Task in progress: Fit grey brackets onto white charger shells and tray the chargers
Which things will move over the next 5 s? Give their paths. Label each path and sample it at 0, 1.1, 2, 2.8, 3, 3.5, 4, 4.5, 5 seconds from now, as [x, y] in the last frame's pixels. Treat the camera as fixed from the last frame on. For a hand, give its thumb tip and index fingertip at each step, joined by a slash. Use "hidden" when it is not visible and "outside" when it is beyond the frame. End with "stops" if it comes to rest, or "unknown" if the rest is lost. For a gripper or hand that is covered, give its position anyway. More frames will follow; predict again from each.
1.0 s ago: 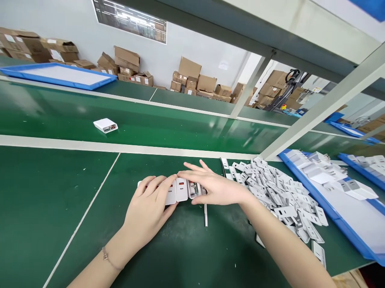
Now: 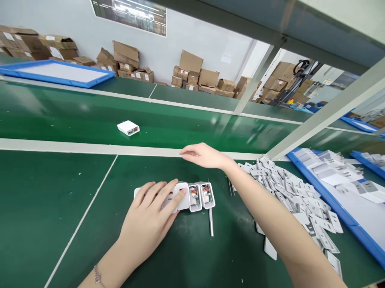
row of white chargers: [174, 198] [174, 198] [149, 199] stops
white charger shell: [128, 128] [220, 157] [197, 196] stops
grey slotted bracket: hidden hidden [247, 175] [196, 189] [176, 193] [171, 198] [170, 198] hidden hidden
grey slotted bracket: [230, 164] [230, 164] [230, 164] [230, 164] [230, 164] [230, 164] [230, 164] [230, 164] [247, 151]
left hand: [175, 202]/[184, 191] [174, 203]/[177, 189] [176, 209]/[170, 180] [171, 205]/[171, 179] [169, 204]/[167, 175] [169, 203]/[164, 175] [172, 208]/[174, 182] [182, 204]/[184, 181] [183, 203]/[185, 183]
right hand: [182, 155]/[177, 155] [219, 167]/[210, 144] [242, 188]/[233, 174] [202, 181]/[196, 170] [177, 189]/[175, 187] [173, 199]/[161, 188] [218, 163]/[209, 157] [232, 171]/[225, 160] [254, 146]/[241, 147]

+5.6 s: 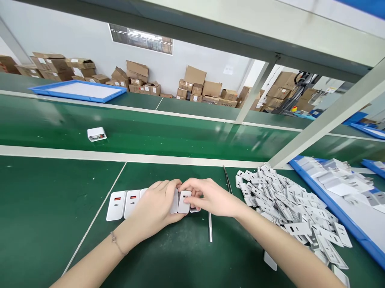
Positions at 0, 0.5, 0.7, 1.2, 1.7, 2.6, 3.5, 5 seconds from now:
white charger shell: [195, 205] [195, 205] [195, 205] [195, 205] [195, 205] [195, 205] [195, 205] [189, 194]
grey slotted bracket: hidden hidden hidden hidden [244, 183] [196, 198] [195, 198] [193, 196]
left hand: [183, 208]/[182, 187] [185, 206]/[181, 183] [184, 205]/[182, 181] [184, 206]/[185, 187] [185, 207]/[185, 187] [191, 205]/[192, 178] [193, 208]/[188, 177] [122, 214]/[129, 185]
right hand: [183, 200]/[176, 194] [185, 204]/[176, 188] [187, 223]/[174, 210] [244, 185]/[240, 176] [245, 188]/[239, 179] [198, 192]/[187, 193] [205, 199]/[201, 175] unknown

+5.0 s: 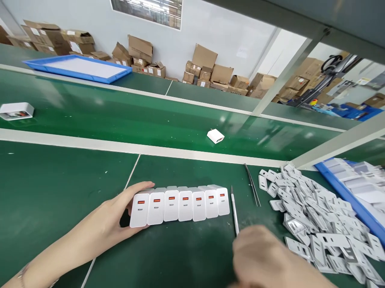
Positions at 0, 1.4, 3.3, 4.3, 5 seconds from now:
row of white chargers: [180, 206] outside hidden hidden hidden
grey slotted bracket: [185, 206] outside hidden hidden hidden
white charger shell: hidden hidden [114, 119] [195, 248] [198, 264]
white charger shell: hidden hidden [258, 134] [222, 281] [225, 286]
grey slotted bracket: hidden hidden hidden outside [303, 247]
left hand: [144, 219]/[149, 184] outside/[337, 216] [114, 115]/[122, 114] [201, 266]/[208, 228] [199, 287]/[203, 229]

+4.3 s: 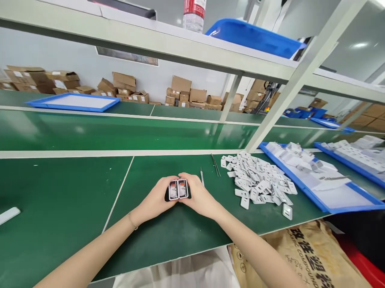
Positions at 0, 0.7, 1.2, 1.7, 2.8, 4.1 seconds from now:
white charger shell: [173, 190] [176, 199] [176, 200] [176, 199] [177, 200] [171, 196]
white charger shell: [183, 189] [186, 199] stops
grey slotted bracket: [239, 193] [239, 187] [178, 192] [176, 193] [177, 199] [172, 196]
silver craft knife: [202, 178] [202, 178] [202, 178] [202, 178] [202, 178] [197, 198]
left hand: [177, 197]/[180, 180] [178, 210]/[178, 182] [175, 209]/[179, 187] [176, 207]/[179, 187] [176, 204]/[182, 186] [170, 199]/[175, 184]
right hand: [181, 200]/[176, 176] [242, 188]/[237, 189] [183, 192]/[172, 188] [175, 201]/[173, 187] [208, 176]/[199, 175] [198, 200]/[194, 198]

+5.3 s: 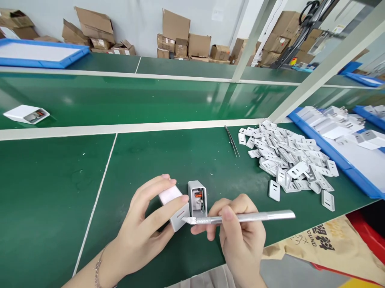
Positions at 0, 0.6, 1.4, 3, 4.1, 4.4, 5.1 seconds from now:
white charger shell: [176, 207] [177, 200] [184, 204] [181, 208] hidden hidden hidden
white charger shell: [198, 199] [198, 199] [201, 202] [198, 208] hidden hidden hidden
grey slotted bracket: [180, 215] [177, 200] [184, 205] [180, 209] hidden hidden hidden
grey slotted bracket: [274, 190] [274, 190] [268, 190] [198, 210] hidden hidden hidden
silver craft knife: [239, 218] [237, 198] [201, 192] stops
white charger shell: [26, 114] [26, 114] [26, 114] [26, 114] [26, 114] [185, 97] [173, 232]
left hand: [171, 205]/[185, 200] [178, 204]/[183, 182] [195, 208]/[196, 182] [193, 215]/[195, 191] [131, 127]/[139, 123] [161, 109]/[172, 106] [168, 217]/[176, 190]
right hand: [225, 205]/[226, 224] [240, 192]/[227, 185] [270, 190]/[264, 181] [207, 219]/[214, 176] unknown

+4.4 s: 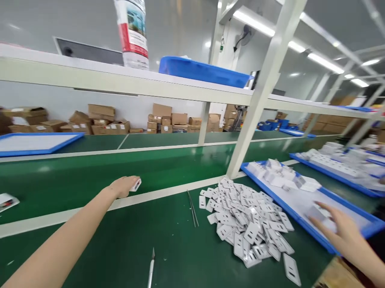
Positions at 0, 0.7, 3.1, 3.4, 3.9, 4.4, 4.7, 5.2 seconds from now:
white charger shell: [135, 185] outside outside stops
grey slotted bracket: hidden [239, 214] hidden outside outside outside outside hidden
white charger shell: [6, 202] [6, 202] [107, 187] outside outside outside outside outside
grey slotted bracket: hidden hidden hidden [217, 204] outside outside outside outside
left hand: [125, 187]/[138, 181] outside [108, 180]/[111, 181] outside/[72, 260] outside outside outside outside

